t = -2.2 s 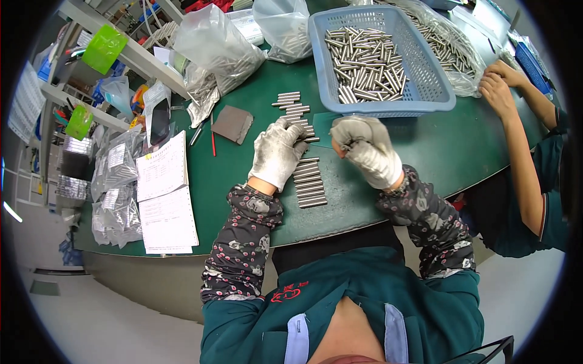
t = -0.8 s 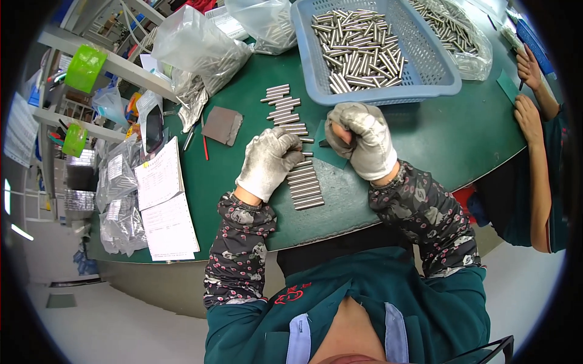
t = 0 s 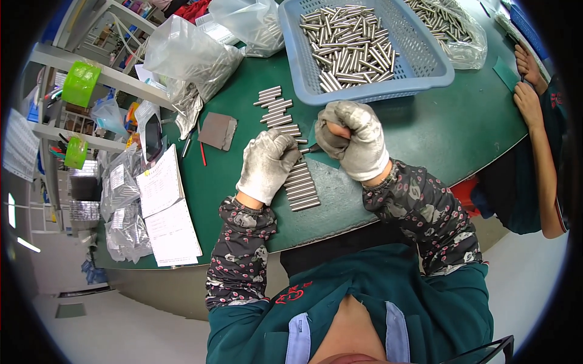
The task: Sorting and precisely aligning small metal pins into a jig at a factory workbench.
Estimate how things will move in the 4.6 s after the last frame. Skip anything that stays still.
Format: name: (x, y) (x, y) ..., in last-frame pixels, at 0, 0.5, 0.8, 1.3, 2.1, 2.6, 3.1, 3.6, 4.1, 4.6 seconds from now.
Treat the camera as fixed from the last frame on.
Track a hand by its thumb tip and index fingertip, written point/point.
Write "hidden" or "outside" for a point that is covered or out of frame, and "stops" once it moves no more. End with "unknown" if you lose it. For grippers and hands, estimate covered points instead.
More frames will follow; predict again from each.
small steel pin: (299, 166) (299, 166) (299, 166) (298, 165) (303, 153) stops
left hand: (293, 154)/(293, 146) (296, 152)/(294, 145) (292, 151)/(290, 145) (288, 168)/(286, 159) (296, 158)/(295, 149) stops
right hand: (343, 103)/(343, 139) (313, 105)/(322, 137) (344, 98)/(348, 133) (336, 106)/(341, 137) (340, 100)/(347, 135) (341, 104)/(349, 140) (341, 109)/(350, 141) (309, 114)/(326, 144) (343, 102)/(349, 138) (338, 105)/(344, 139)

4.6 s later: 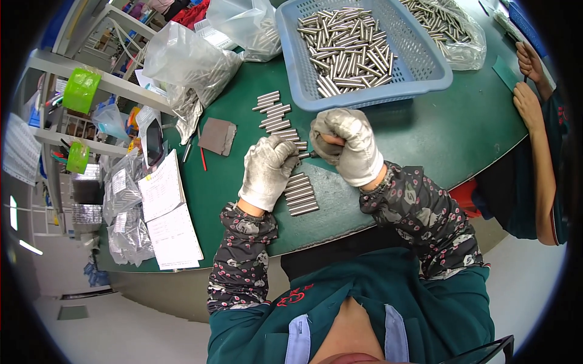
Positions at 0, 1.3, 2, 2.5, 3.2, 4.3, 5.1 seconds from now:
small steel pin: (303, 156) (292, 145) hidden hidden hidden hidden hidden
small steel pin: hidden (298, 177) (303, 157) stops
left hand: (295, 161)/(295, 152) (300, 184)/(295, 173) (300, 162)/(297, 154) stops
right hand: (334, 111)/(341, 145) (337, 109)/(345, 148) (334, 112)/(344, 147) (334, 111)/(343, 145) (332, 109)/(341, 146) (334, 114)/(341, 148) (328, 122)/(341, 151)

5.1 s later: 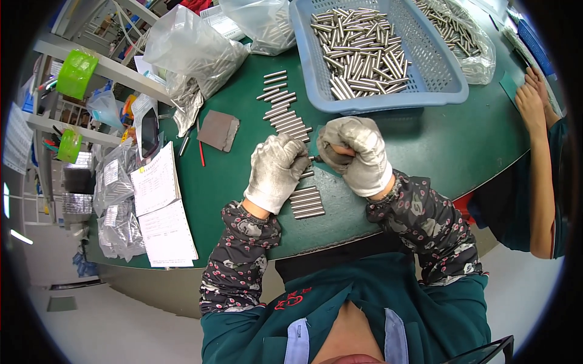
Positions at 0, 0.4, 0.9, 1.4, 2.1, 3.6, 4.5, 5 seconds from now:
right hand: (344, 125)/(352, 155) (322, 122)/(335, 154) (346, 115)/(345, 152) (355, 106)/(349, 149) (363, 101)/(353, 145) (358, 103)/(352, 142) (359, 101)/(351, 143) (359, 101)/(353, 147)

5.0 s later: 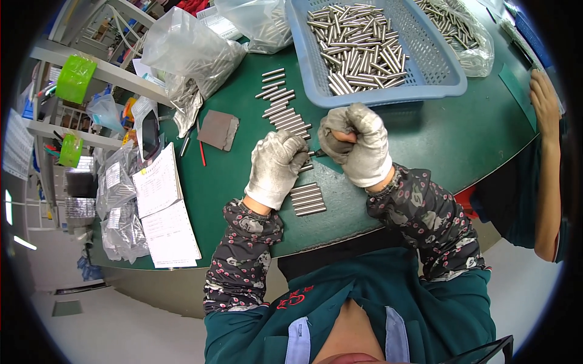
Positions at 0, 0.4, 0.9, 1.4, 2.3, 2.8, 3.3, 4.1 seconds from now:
right hand: (357, 97)/(353, 143) (359, 97)/(352, 143) (335, 109)/(342, 149) (362, 97)/(355, 140) unknown

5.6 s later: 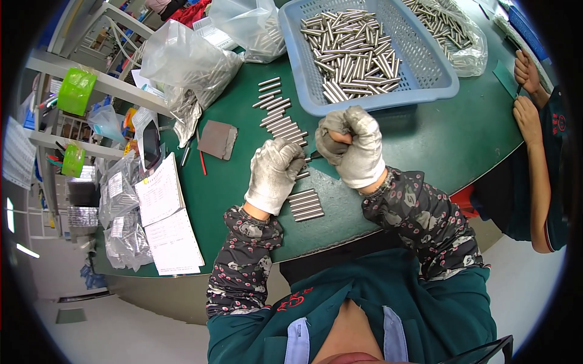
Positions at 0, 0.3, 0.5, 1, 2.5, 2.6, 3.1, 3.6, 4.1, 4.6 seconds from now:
flat dark metal scraper tool: hidden (316, 155) (315, 156) (317, 155) (327, 151) (332, 148) (348, 145) stops

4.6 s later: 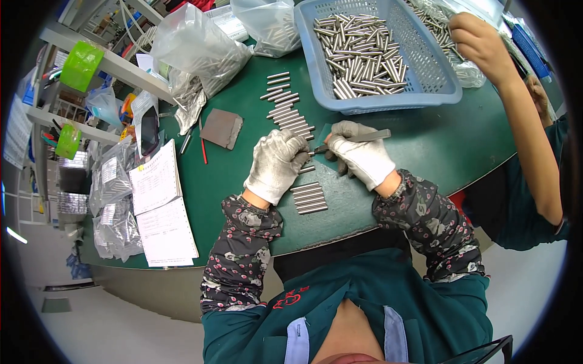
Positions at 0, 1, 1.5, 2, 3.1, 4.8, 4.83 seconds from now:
flat dark metal scraper tool: (356, 139) (356, 142) (357, 139) (353, 141) (336, 147) (346, 146) (348, 145)
right hand: (328, 141)/(325, 141) (331, 138)/(326, 142) (330, 138)/(326, 142) (325, 140)/(323, 141) (321, 145)/(313, 145) (324, 144)/(321, 142) (324, 144)/(321, 143)

